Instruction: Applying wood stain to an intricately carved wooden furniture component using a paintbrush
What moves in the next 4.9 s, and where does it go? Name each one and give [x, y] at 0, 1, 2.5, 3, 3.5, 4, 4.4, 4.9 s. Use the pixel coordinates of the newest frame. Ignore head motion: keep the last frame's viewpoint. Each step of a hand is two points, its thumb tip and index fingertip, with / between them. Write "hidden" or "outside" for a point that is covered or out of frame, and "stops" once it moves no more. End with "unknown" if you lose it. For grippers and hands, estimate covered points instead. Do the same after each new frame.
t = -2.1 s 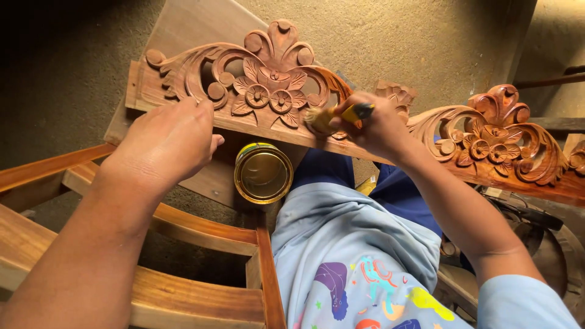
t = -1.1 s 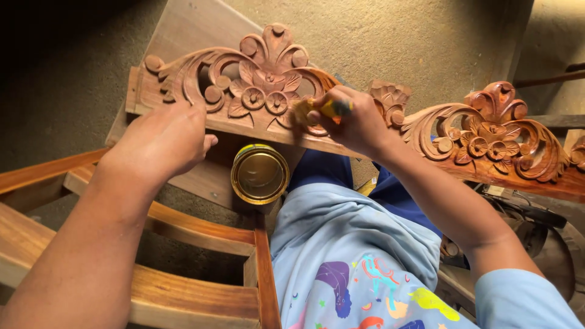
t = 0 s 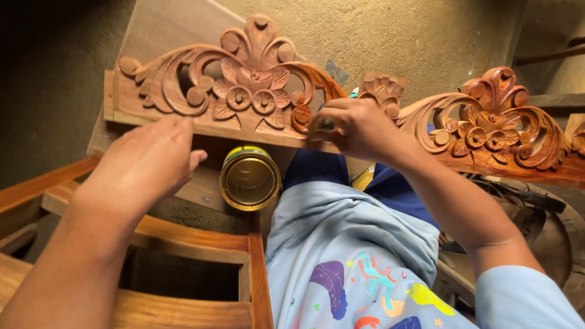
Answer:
yellow-handled paintbrush: [324, 125] [240, 192] [272, 219] [406, 123] [353, 158] [333, 155] [333, 154] [358, 136]
left hand: [202, 158]/[179, 143] [227, 156]/[213, 145] [225, 143]/[221, 142] [225, 163]/[213, 146] [215, 155]/[192, 147] [215, 156]/[199, 150] [211, 151]/[196, 149] [207, 154]/[185, 145]
right hand: [307, 140]/[311, 133] [243, 196]/[233, 192] [270, 224]/[269, 224] [417, 125]/[414, 115] [353, 162]/[348, 159] [333, 161]/[329, 155] [342, 163]/[328, 158] [355, 141]/[352, 134]

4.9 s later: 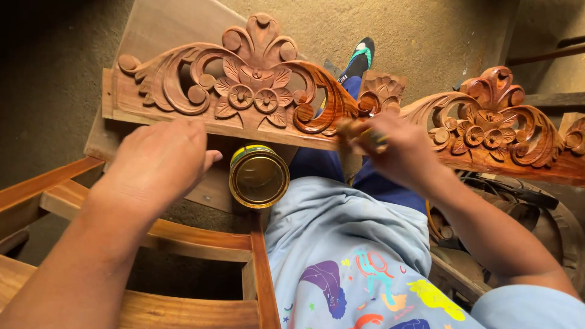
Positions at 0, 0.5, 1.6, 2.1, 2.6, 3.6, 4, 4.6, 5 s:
yellow-handled paintbrush: [362, 136] [382, 125] [389, 144] [374, 92] [382, 72] [403, 127] [421, 121] [423, 110] [411, 123]
left hand: [212, 154]/[189, 145] [209, 150]/[188, 126] [207, 154]/[191, 115] [209, 156]/[184, 140] [211, 157]/[186, 139] [211, 156]/[192, 120] [212, 158]/[195, 122] [212, 159]/[196, 126] [214, 161]/[197, 127]
right hand: [358, 141]/[356, 134] [372, 129]/[388, 124] [374, 149]/[387, 138] [356, 100]/[373, 90] [369, 76]/[372, 72] [398, 129]/[400, 119] [417, 125]/[422, 115] [418, 109]/[424, 104] [403, 123]/[412, 118]

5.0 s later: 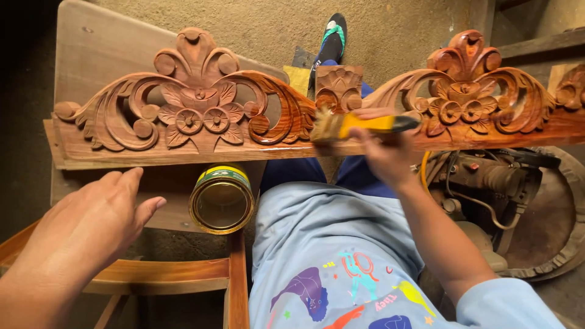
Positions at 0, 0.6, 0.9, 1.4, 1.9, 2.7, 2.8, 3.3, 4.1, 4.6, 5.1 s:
yellow-handled paintbrush: [362, 125] [348, 146] [338, 154] [387, 132] [364, 140] [378, 157] [367, 161] [408, 159] [442, 158] [524, 150] [544, 169]
left hand: [158, 207]/[135, 174] [156, 207]/[134, 180] [155, 204]/[131, 183] [156, 206]/[131, 188] [158, 207]/[135, 185] [152, 199]/[129, 197] [149, 199]/[122, 200] [137, 190]/[117, 171] [125, 183]/[108, 162] [119, 187]/[106, 160] [121, 187]/[109, 163]
right hand: [354, 126]/[361, 121] [341, 154]/[342, 144] [332, 161]/[332, 154] [373, 129]/[380, 126] [351, 147]/[354, 140] [367, 167]/[371, 156] [355, 172]/[358, 161] [403, 168]/[404, 157] [429, 168]/[433, 156] [516, 154]/[524, 143] [531, 164]/[542, 164]

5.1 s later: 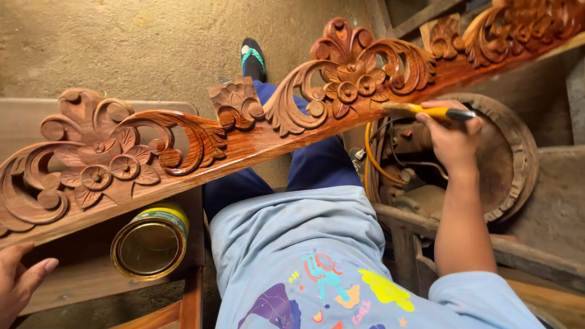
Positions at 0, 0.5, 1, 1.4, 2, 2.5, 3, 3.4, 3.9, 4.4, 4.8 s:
yellow-handled paintbrush: [428, 112] [387, 95] [304, 175] [457, 118] [128, 272] [144, 267] [144, 265] [117, 281] [137, 270] [129, 301] [143, 293]
left hand: [51, 263]/[31, 243] [63, 256]/[45, 240] [69, 258]/[51, 240] [89, 256]/[79, 248] [122, 244]/[117, 246] [136, 239]/[124, 221] [132, 240]/[120, 224] [126, 241]/[115, 229] [128, 246]/[118, 238] [113, 246]/[106, 242] [109, 251]/[104, 248]
right hand: [418, 112]/[424, 108] [379, 98]/[388, 93] [305, 189]/[297, 179] [454, 116]/[461, 113] [129, 282]/[119, 278] [151, 269]/[137, 274] [147, 270]/[140, 262] [130, 284]/[113, 289] [125, 265]/[136, 259] [139, 302]/[138, 301] [165, 302]/[170, 300]

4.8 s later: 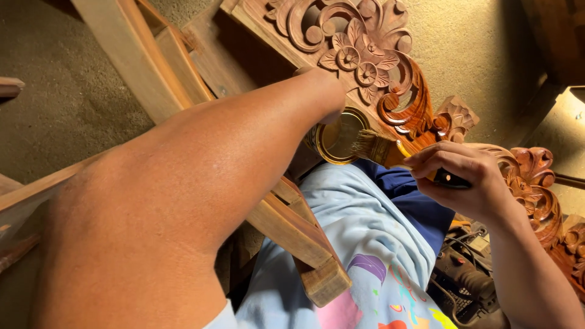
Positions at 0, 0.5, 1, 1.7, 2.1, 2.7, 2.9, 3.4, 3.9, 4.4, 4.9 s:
yellow-handled paintbrush: [402, 157] outside [566, 194] [553, 172] [552, 159] [543, 166] [554, 163] outside outside [574, 186] outside
left hand: [331, 104]/[317, 97] [354, 90]/[328, 83] [328, 79]/[326, 58] [277, 87]/[284, 53] [283, 91]/[288, 56] [287, 89]/[297, 51] [286, 91]/[298, 55] [277, 91]/[288, 54] [273, 89]/[295, 49] [288, 79]/[300, 48] [273, 83]/[283, 54]
right hand: [411, 178]/[421, 181] outside [577, 201]/[577, 195] [545, 164]/[550, 164] [541, 152]/[552, 153] [542, 162]/[549, 167] [549, 156]/[553, 158] outside outside [578, 179]/[572, 185] outside

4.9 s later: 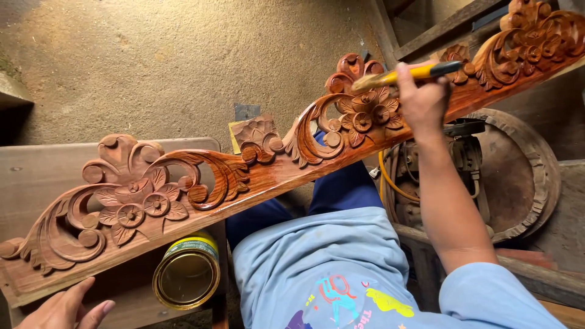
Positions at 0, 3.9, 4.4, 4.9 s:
yellow-handled paintbrush: [407, 75] [351, 146] [366, 130] [340, 150]
right hand: [403, 64]/[406, 69] [358, 142]/[365, 142] [356, 129]/[363, 127] [341, 155]/[335, 146]

